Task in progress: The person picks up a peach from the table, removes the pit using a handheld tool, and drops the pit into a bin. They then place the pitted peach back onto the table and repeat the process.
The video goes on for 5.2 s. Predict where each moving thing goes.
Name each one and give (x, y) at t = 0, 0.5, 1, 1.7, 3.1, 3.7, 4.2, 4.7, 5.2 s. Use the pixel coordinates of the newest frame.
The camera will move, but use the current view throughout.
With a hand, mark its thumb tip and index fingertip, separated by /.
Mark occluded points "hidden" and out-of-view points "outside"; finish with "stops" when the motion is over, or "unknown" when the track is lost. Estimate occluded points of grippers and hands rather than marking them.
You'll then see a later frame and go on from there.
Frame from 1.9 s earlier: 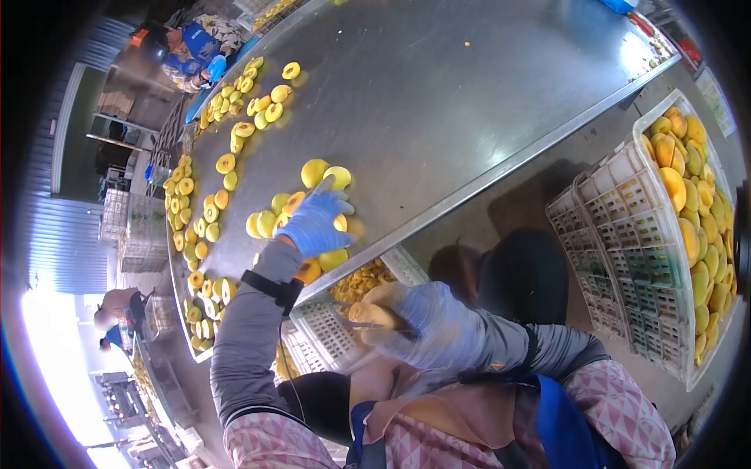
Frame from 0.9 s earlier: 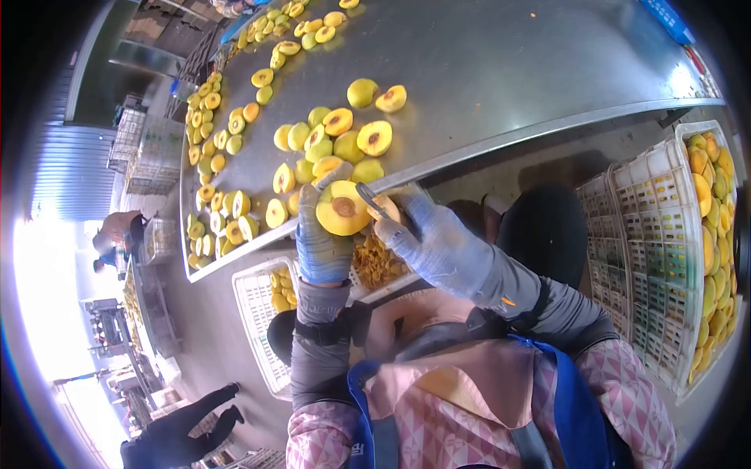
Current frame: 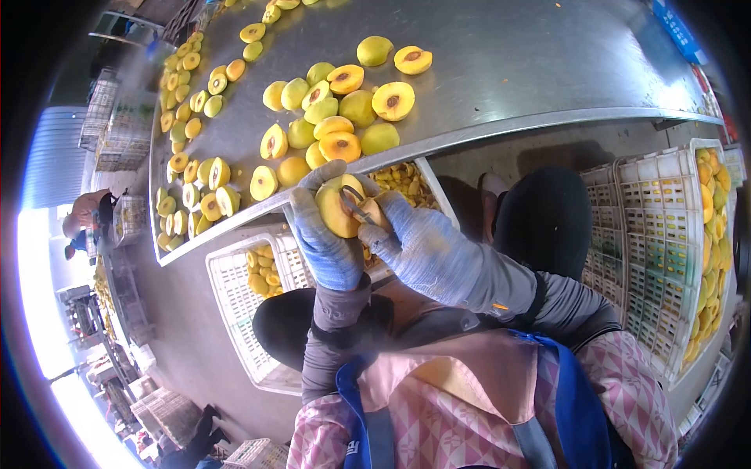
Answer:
pitting tool with wooden handle: (365, 210) (366, 220) (369, 225) (373, 231) (382, 242) (395, 225) (394, 183) (373, 202) (372, 203)
yellow peach half: (340, 205) (344, 214) (351, 212) (361, 212) (290, 259) hidden hidden hidden hidden
orange peach half: (340, 147) (340, 147) (340, 147) (340, 147) (340, 147) (340, 147) (352, 143) (353, 197) (353, 194)
left hand: (288, 192)/(338, 168) (328, 189)/(343, 179) (304, 184)/(348, 179) (330, 184)/(353, 183) (249, 236)/(290, 228) (339, 152)/(314, 156) (351, 150)/(337, 135) (305, 181)/(328, 163) (319, 191)/(327, 173)
right hand: (362, 240)/(372, 195) (367, 252)/(380, 218) (370, 249)/(385, 227) (374, 252)/(383, 232) (396, 258)/(402, 241) (411, 245)/(414, 228) (397, 208)/(409, 187) (377, 226)/(384, 198) (371, 237)/(381, 215)

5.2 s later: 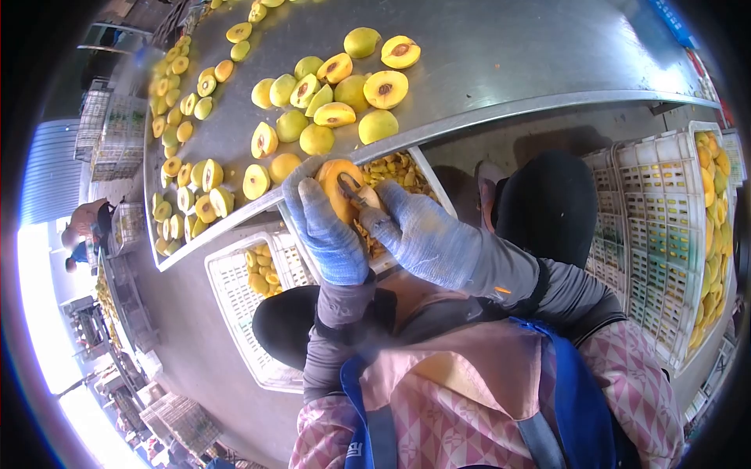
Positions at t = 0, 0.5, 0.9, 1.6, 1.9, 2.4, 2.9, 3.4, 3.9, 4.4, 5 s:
pitting tool with wooden handle: (363, 196) (368, 197) (370, 202) (371, 220) (373, 221) (372, 221) (371, 217) (374, 217) (377, 212) (364, 223) (358, 243)
orange peach half: (340, 188) (345, 188) (350, 193) (357, 206) (359, 204) (362, 201) (363, 195) (368, 197) (371, 193) (358, 210) (335, 236)
left hand: (308, 187)/(316, 168) (339, 191)/(312, 169) (313, 186)/(327, 168) (322, 178)/(350, 176) (348, 193)/(339, 171) (324, 175)/(354, 176) (340, 188)/(342, 167) (337, 187)/(347, 169) (337, 179)/(352, 169) (340, 204)/(340, 184) (285, 219)/(314, 198)
right hand: (364, 231)/(373, 208) (374, 238)/(366, 208) (373, 229)/(384, 208) (373, 245)/(381, 217) (375, 241)/(363, 230) (371, 244)/(373, 239) (365, 236)/(365, 225) (381, 241)/(378, 251) (383, 226)/(397, 211) (369, 239)/(369, 229) (355, 240)/(359, 261)

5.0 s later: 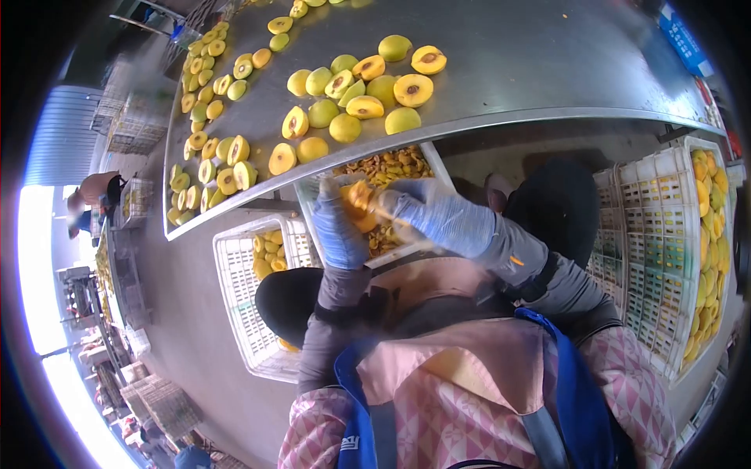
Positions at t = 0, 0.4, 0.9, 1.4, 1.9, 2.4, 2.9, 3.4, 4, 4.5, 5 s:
pitting tool with wooden handle: (381, 206) (380, 207) (385, 200) (402, 146) (397, 183) (383, 170) (381, 183) (382, 187) (381, 189) (405, 205) (397, 230)
orange peach half: (358, 205) (245, 252) hidden hidden hidden hidden hidden hidden hidden hidden hidden
yellow-orange peach half: (295, 123) (295, 123) (295, 123) (340, 153) (384, 167) (356, 170) (361, 177) (367, 175) (370, 173) (368, 189) hidden
left hand: (314, 184)/(341, 173) (217, 235)/(234, 229) (281, 127)/(274, 117) (347, 140)/(339, 137) (365, 160)/(376, 141) (360, 160)/(350, 143) (330, 163)/(351, 152) (327, 145)/(370, 151) (347, 153)/(357, 150) (340, 159)/(370, 161) (240, 252)/(238, 252)
right hand: (381, 201)/(379, 226) (394, 223)/(400, 206) (394, 212)/(402, 197) (385, 163)/(394, 149) (391, 187)/(397, 165) (383, 190)/(396, 178) (379, 207)/(392, 191) (378, 205)/(381, 203) (394, 203)/(402, 191) (411, 195)/(406, 227) (407, 241)/(414, 223)

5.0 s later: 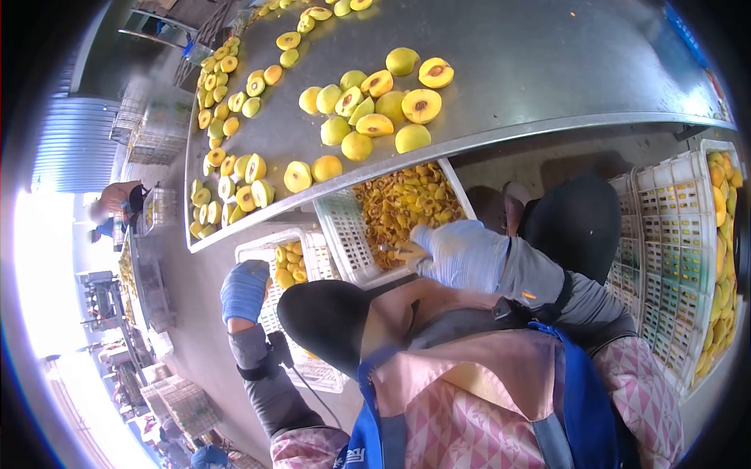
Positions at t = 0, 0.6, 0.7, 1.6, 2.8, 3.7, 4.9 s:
pitting tool with wooden handle: (406, 251) (411, 189) (413, 176) (398, 208) (406, 229) (405, 198) (400, 210)
yellow peach half: (374, 124) (364, 131) (376, 153) (382, 181) hidden hidden hidden
yellow-green peach half: (357, 145) (357, 145) (357, 145) (357, 145) (357, 145) (357, 179) (389, 191)
left hand: (259, 268)/(258, 267) (367, 136)/(356, 128) (378, 157)/(372, 147) (372, 176)/(371, 159) (255, 268)/(252, 268) (319, 163)/(359, 155) (361, 170)/(388, 174)
right hand: (415, 262)/(423, 243) (417, 209)/(429, 193) (417, 192)/(423, 181) (399, 224)/(407, 210) (421, 245)/(419, 221) (410, 218)/(420, 204) (400, 223)/(402, 214)

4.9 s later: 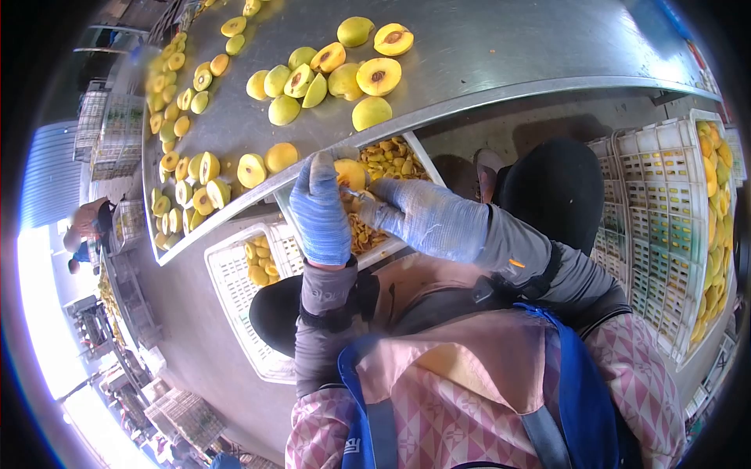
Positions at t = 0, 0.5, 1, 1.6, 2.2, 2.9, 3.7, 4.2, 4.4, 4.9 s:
pitting tool with wooden handle: (361, 198) (377, 207) (372, 219) (394, 173) (386, 177) (404, 120) (370, 166) (344, 187) (345, 190) (349, 198)
yellow-green peach half: (347, 177) (325, 195) hidden hidden hidden hidden hidden hidden hidden hidden
orange peach half: (329, 57) (329, 57) (329, 57) (329, 57) (330, 58) (337, 115) (348, 196) (314, 189) (318, 190) (325, 193)
large yellow peach half with pit: (378, 76) (378, 76) (378, 76) (383, 78) (390, 97) stops
left hand: (311, 158)/(345, 158) (285, 174)/(315, 168) (205, 273)/(202, 263) (378, 83)/(376, 56) (320, 59)/(307, 44) (318, 94)/(329, 90) (359, 186)/(347, 160) (317, 172)/(296, 159) (302, 176)/(304, 163) (289, 180)/(314, 166)
right hand: (362, 214)/(365, 201) (373, 190)/(362, 223) (385, 233)/(390, 208) (399, 197)/(412, 173) (393, 200)/(405, 174) (387, 145)/(391, 134) (354, 199)/(351, 171) (345, 213)/(362, 192) (344, 217)/(361, 197) (352, 226)/(363, 199)

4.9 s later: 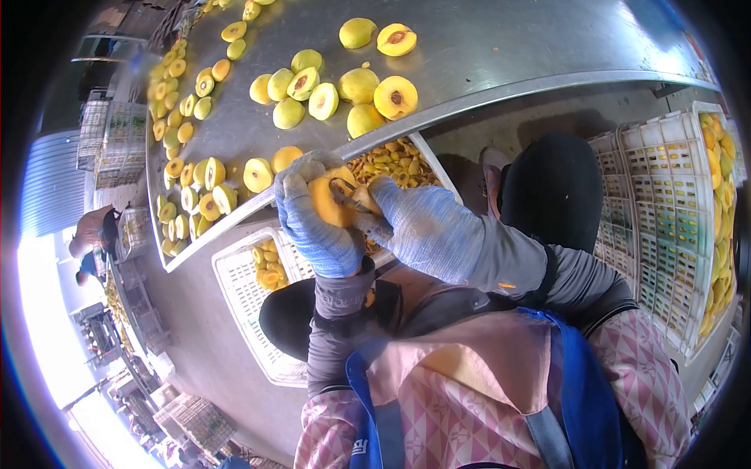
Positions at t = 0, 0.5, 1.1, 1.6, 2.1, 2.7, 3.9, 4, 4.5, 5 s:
pitting tool with wooden handle: (359, 200) (360, 207) (359, 213) (362, 214) (363, 208) (370, 207) (373, 199) (375, 200) (377, 211) (377, 213)
orange peach half: (334, 196) (338, 199) (337, 201) (342, 199) (346, 190) (350, 194) (353, 197) (353, 195) (351, 201) (358, 205)
left hand: (297, 184)/(322, 169) (319, 172)/(333, 172) (284, 181)/(327, 169) (296, 175)/(338, 168) (314, 179)/(332, 163) (331, 180)/(339, 166) (346, 181)/(351, 163) (336, 182)/(345, 161) (356, 189)/(354, 178) (338, 184)/(358, 177)
right hand: (363, 229)/(372, 201) (369, 234)/(372, 203) (359, 235)/(369, 206) (355, 232)/(360, 217) (357, 224)/(360, 215) (370, 222)/(373, 230) (378, 214)/(389, 202) (378, 209)/(390, 199) (376, 222)/(386, 210) (381, 226)/(383, 196)

